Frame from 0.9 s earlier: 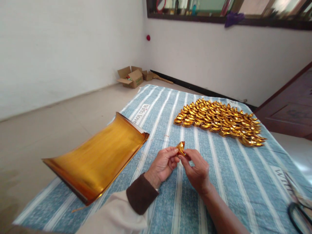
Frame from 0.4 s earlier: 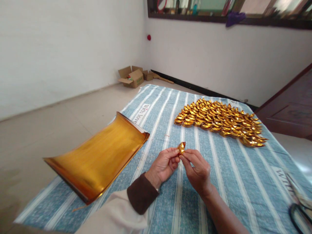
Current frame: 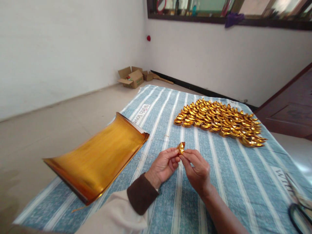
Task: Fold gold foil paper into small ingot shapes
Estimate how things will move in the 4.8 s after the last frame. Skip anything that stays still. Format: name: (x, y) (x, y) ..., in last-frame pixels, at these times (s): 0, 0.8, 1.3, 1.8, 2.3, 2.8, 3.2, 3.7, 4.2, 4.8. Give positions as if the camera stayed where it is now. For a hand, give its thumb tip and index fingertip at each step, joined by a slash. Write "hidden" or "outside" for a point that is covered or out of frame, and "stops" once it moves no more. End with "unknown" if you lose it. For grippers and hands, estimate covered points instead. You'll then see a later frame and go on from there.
gold foil ingot: (182, 148) (182, 148) (186, 156) (186, 158) (186, 158) (186, 157) (186, 157) (185, 158) (185, 160) (183, 163)
left hand: (178, 151)/(180, 149) (179, 151)/(179, 149) (183, 156)/(183, 156) (185, 158)/(184, 157) (184, 157)/(182, 155) (184, 157)/(181, 153) (185, 160)/(182, 153) (184, 160)/(182, 154) (186, 163)/(184, 156) (185, 164)/(184, 161)
right hand: (184, 157)/(179, 157) (184, 156)/(180, 157) (192, 151)/(190, 147) (189, 152)/(189, 152) (189, 151)/(189, 153) (190, 151)/(190, 152) (190, 151)/(189, 152) (190, 152)/(189, 153) (186, 155)/(185, 155) (184, 157)/(184, 158)

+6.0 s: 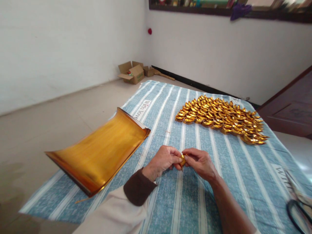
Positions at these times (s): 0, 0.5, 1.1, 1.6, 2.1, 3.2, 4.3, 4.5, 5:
gold foil ingot: (183, 160) (183, 160) (183, 160) (183, 154) (182, 159) (185, 158) (186, 156) (186, 155) (183, 147)
left hand: (183, 161)/(183, 161) (184, 160)/(182, 158) (186, 159)/(185, 160) (182, 151)/(181, 151) (183, 154)/(181, 155) (185, 153)/(185, 157) (185, 152)/(184, 156) (185, 152)/(186, 154) (180, 147)/(180, 146)
right hand: (183, 157)/(181, 157) (183, 157)/(180, 159) (184, 157)/(180, 160) (189, 149)/(182, 150) (191, 154)/(187, 157) (191, 152)/(187, 160) (192, 150)/(194, 167) (191, 149)/(192, 164) (187, 150)/(184, 144)

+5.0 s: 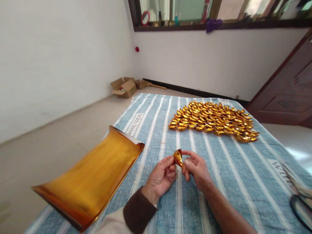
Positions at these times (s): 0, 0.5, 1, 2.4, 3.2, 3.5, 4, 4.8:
gold foil ingot: (178, 158) (179, 157) (190, 155) (191, 156) (190, 154) (190, 155) (189, 155) (187, 155)
left hand: (175, 159)/(176, 157) (176, 160)/(176, 158) (178, 162)/(179, 159) (183, 166)/(184, 154) (186, 155)/(189, 153) (186, 153)/(189, 152) (186, 150)/(188, 149) (184, 150)/(185, 149)
right hand: (182, 161)/(180, 155) (177, 164)/(178, 155) (189, 160)/(186, 154) (195, 162)/(191, 158) (193, 158)/(192, 157) (192, 157)/(192, 155) (193, 154)/(192, 155) (190, 154)/(189, 156)

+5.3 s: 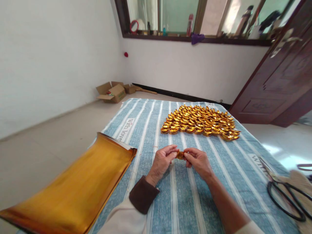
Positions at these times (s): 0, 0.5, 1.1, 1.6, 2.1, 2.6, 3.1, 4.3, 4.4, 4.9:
gold foil ingot: (180, 155) (181, 158) (182, 161) (182, 156) (180, 158) (176, 152) (176, 152) (173, 152) (174, 152) (177, 155)
left hand: (177, 154)/(177, 146) (176, 156)/(179, 152) (178, 157)/(181, 154) (175, 152)/(177, 153) (178, 156)/(180, 156) (176, 152)/(176, 153) (176, 152)/(177, 152) (171, 151)/(174, 149) (171, 152)/(174, 149) (173, 153)/(175, 151)
right hand: (184, 153)/(182, 153) (185, 156)/(182, 154) (185, 154)/(184, 158) (188, 151)/(186, 153) (186, 154)/(184, 155) (181, 159)/(180, 153) (180, 158)/(177, 152) (183, 155)/(181, 149) stops

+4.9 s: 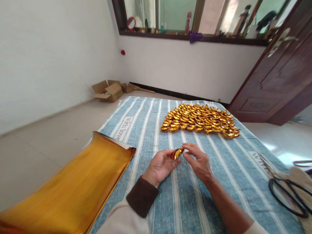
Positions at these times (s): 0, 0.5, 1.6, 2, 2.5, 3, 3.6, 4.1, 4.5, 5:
left hand: (174, 152)/(176, 150) (176, 151)/(178, 152) (178, 151)/(181, 149) (177, 150)/(181, 148) (177, 150)/(180, 149) (177, 151)/(180, 150) (179, 151)/(180, 151) (180, 151)/(182, 152) stops
right hand: (184, 154)/(181, 148) (184, 154)/(182, 152) (188, 148)/(185, 150) (187, 149)/(185, 146) (185, 152)/(185, 146) (184, 153)/(183, 149) (183, 154)/(184, 156) stops

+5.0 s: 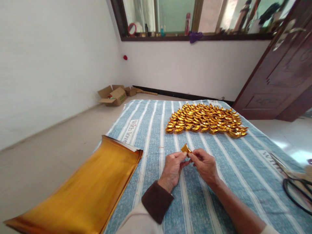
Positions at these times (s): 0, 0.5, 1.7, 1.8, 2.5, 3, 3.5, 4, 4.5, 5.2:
right hand: (189, 153)/(191, 158) (189, 154)/(191, 158) (189, 156)/(187, 155) (189, 156)/(187, 154) (189, 157)/(185, 153) (190, 156)/(186, 155) (189, 157)/(188, 159) (188, 155)/(190, 159) (188, 156)/(189, 159) (190, 160)/(188, 160)

